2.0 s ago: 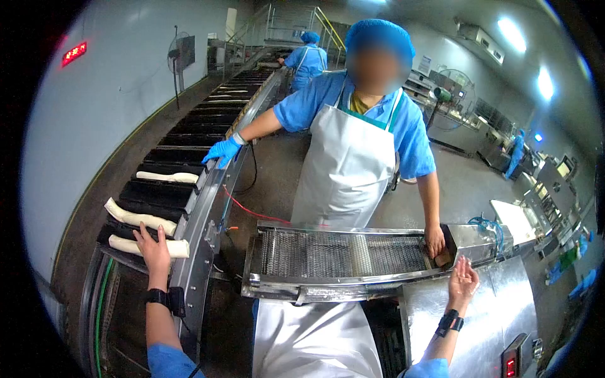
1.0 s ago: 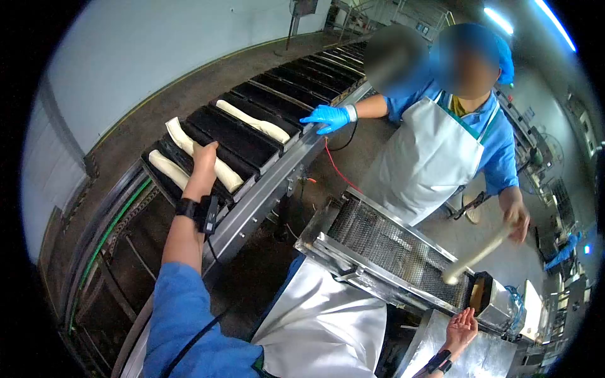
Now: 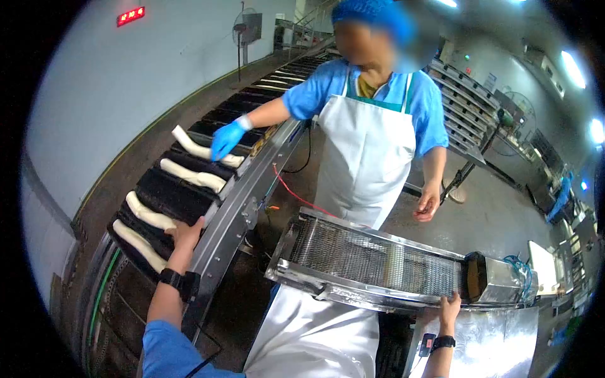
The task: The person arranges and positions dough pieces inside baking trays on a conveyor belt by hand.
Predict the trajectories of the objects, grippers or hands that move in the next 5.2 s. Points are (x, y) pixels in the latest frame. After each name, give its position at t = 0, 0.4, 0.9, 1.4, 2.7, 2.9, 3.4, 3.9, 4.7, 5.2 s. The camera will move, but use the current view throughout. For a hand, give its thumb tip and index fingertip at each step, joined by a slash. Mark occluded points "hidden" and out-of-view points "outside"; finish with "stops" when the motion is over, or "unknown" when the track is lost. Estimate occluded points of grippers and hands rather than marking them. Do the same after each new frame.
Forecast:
long white dough piece: (151, 216) (150, 225) (145, 224) (143, 212) (114, 226) (114, 226) (114, 226) (114, 226) hidden hidden
long white dough piece: hidden hidden hidden (446, 281) (132, 203) (127, 213) (116, 219) (116, 219) hidden hidden
black five-slot baking tray: (172, 197) (171, 205) (169, 203) (162, 191) (117, 233) (117, 233) (117, 233) (117, 233) (117, 233) hidden
left hand: (202, 219)/(172, 218) (196, 231)/(163, 228) (189, 232)/(160, 231) (191, 220)/(167, 220) (154, 221)/(147, 203) (147, 234)/(145, 209) (219, 205)/(229, 192) (227, 215)/(233, 203) (228, 214)/(232, 203) (223, 211)/(227, 200)
right hand: (444, 296)/(452, 291) (447, 288)/(462, 283) (448, 289)/(459, 276) (444, 286)/(450, 278) (355, 277)/(350, 258) (401, 293)/(397, 281) (401, 323)/(433, 312) (402, 306)/(434, 306) (402, 299)/(432, 302) unknown

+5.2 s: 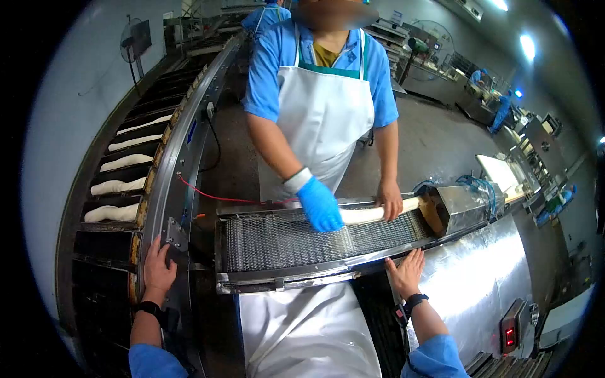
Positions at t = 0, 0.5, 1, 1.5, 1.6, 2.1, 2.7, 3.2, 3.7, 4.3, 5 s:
long white dough piece: hidden hidden (418, 223) (407, 222) (403, 223) (396, 225) (413, 264) (458, 298) (424, 254) (130, 220) (130, 220)
black five-slot baking tray: hidden hidden hidden (143, 125) (143, 125) (143, 125) (143, 125) (117, 189) (115, 204) (122, 208) (128, 192)
left hand: (170, 263)/(167, 248) (170, 266)/(165, 253) (178, 263)/(173, 248) (175, 260)/(171, 244) (175, 260)/(171, 244) (173, 263)/(169, 248) (168, 260)/(165, 245) (134, 251)/(120, 237) (141, 253)/(127, 249) (153, 265)/(122, 286) (158, 253)/(129, 268)

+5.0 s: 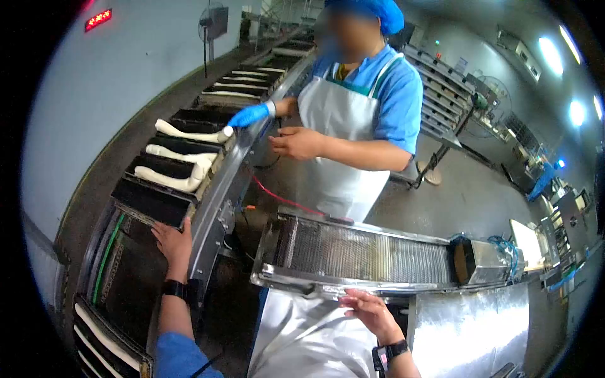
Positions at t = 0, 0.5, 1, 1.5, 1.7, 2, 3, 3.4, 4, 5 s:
long white dough piece: hidden (445, 262) (445, 262) (438, 263) (434, 265) (426, 266) (151, 207) (151, 207) (151, 207) (125, 247)
black five-slot baking tray: (180, 157) (180, 158) (182, 157) (185, 155) (186, 157) (180, 158) (177, 162) (183, 159) (189, 176) (157, 204)
left hand: (187, 217)/(153, 220) (188, 219)/(154, 223) (193, 218)/(153, 220) (195, 220)/(155, 218) (195, 225)/(154, 224) (195, 220)/(157, 222) (193, 221)/(153, 223) (192, 220)/(156, 219) (196, 225)/(156, 227) (140, 241)/(127, 235)
right hand: (361, 302)/(348, 291) (366, 290)/(365, 279) (399, 275)/(402, 265) (425, 277)/(427, 264) (425, 275)/(425, 266) (416, 273)/(419, 266) (369, 235)/(401, 194) (425, 208)/(458, 162) (367, 323)/(361, 303) (366, 327)/(366, 308)

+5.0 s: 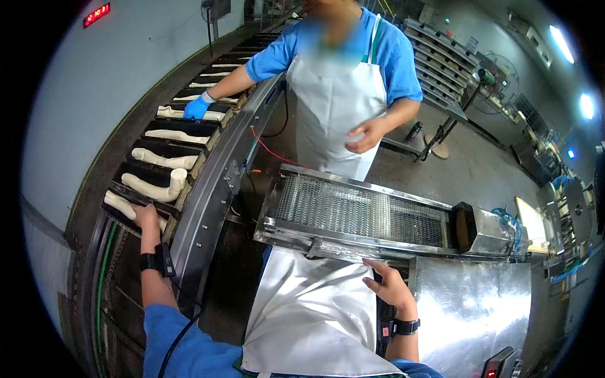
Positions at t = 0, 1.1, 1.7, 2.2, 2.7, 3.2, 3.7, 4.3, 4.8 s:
long white dough piece: (133, 211) (103, 282) hidden hidden hidden hidden hidden hidden hidden
long white dough piece: hidden hidden hidden hidden hidden (445, 227) (445, 227) (445, 227) (421, 221)
black five-slot baking tray: (164, 161) (104, 265) (104, 265) (104, 265) (104, 265) hidden hidden hidden hidden
black five-slot baking tray: hidden (301, 20) (301, 20) (301, 20) (301, 20) (301, 20) (301, 20) (205, 98) (204, 110)
left hand: (148, 203)/(136, 200) (199, 198)/(184, 165) (211, 142)/(180, 98) (245, 183)/(224, 114) (254, 179)/(227, 109) (286, 261)/(274, 225) (221, 183)/(206, 156) (196, 169)/(173, 168) (201, 168)/(176, 173)
right hand: (364, 281)/(365, 262) (456, 244)/(477, 214) (505, 274)/(528, 258) (462, 265)/(486, 214) (472, 259)/(506, 199) (382, 280)/(391, 244) (363, 279)/(368, 252) (388, 244)/(395, 227) (404, 233)/(404, 215)

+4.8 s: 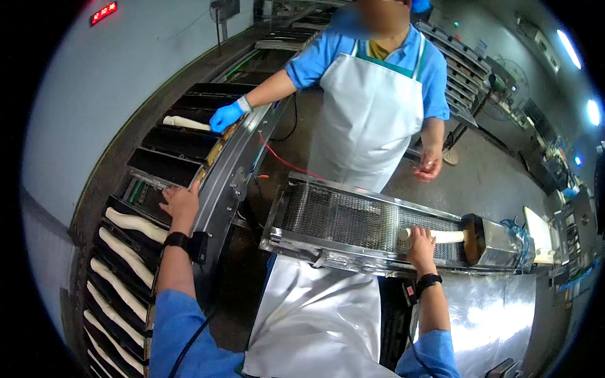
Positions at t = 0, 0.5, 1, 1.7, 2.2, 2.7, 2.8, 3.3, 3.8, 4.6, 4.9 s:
long white dough piece: (433, 236) (414, 216) (179, 152) stops
black five-slot baking tray: (192, 126) (170, 130) (174, 129) (208, 125) stops
left hand: (197, 182)/(171, 187) (194, 184)/(167, 188) (193, 185)/(166, 189) (341, 296)/(347, 258) (352, 286)/(355, 249) (348, 285)/(347, 248) (348, 285)/(347, 249) (352, 279)/(349, 244) (322, 260)/(323, 234) (266, 211)/(262, 188) (262, 206)/(257, 184)
right hand: (414, 247)/(415, 228) (404, 204)/(408, 194) (298, 188)/(296, 119) (342, 295)/(348, 248) (352, 288)/(348, 243) (353, 287)/(351, 244) (353, 288)/(351, 245) (355, 279)/(352, 241) (384, 221)/(409, 165) (421, 161)/(475, 116) (445, 154)/(528, 116)

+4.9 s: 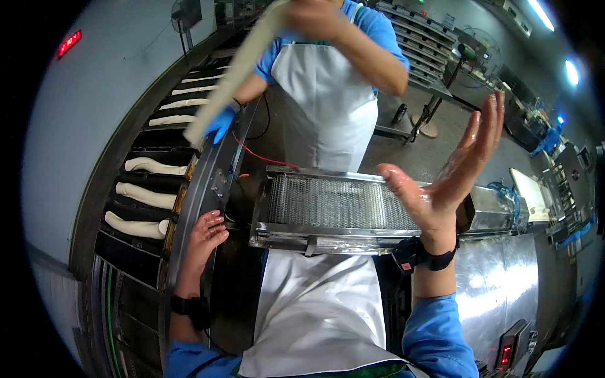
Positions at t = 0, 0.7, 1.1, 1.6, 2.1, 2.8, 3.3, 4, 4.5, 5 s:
long white dough piece: (137, 228) (138, 226) (134, 240) (130, 245) (133, 243) (112, 268) (112, 268) (112, 268) hidden hidden
long white dough piece: hidden hidden (446, 207) (440, 207) (396, 200) (124, 294) (122, 304) (95, 290) hidden hidden
left hand: (226, 234)/(218, 212) (158, 232)/(143, 225) (155, 240)/(148, 244) (158, 252)/(140, 240) (157, 254)/(130, 238) (131, 300)/(131, 294) (130, 303)/(126, 302) (130, 202)/(125, 183) (214, 161)/(220, 153) (215, 157)/(216, 147)
right hand: (378, 170)/(491, 103) (414, 189)/(473, 154) (417, 214)/(427, 191) (430, 220)/(428, 205) (405, 196)/(409, 179) (287, 187)/(287, 146) (403, 169)/(400, 160) (379, 151)/(383, 153) (373, 214)/(392, 199) (388, 217)/(415, 221)

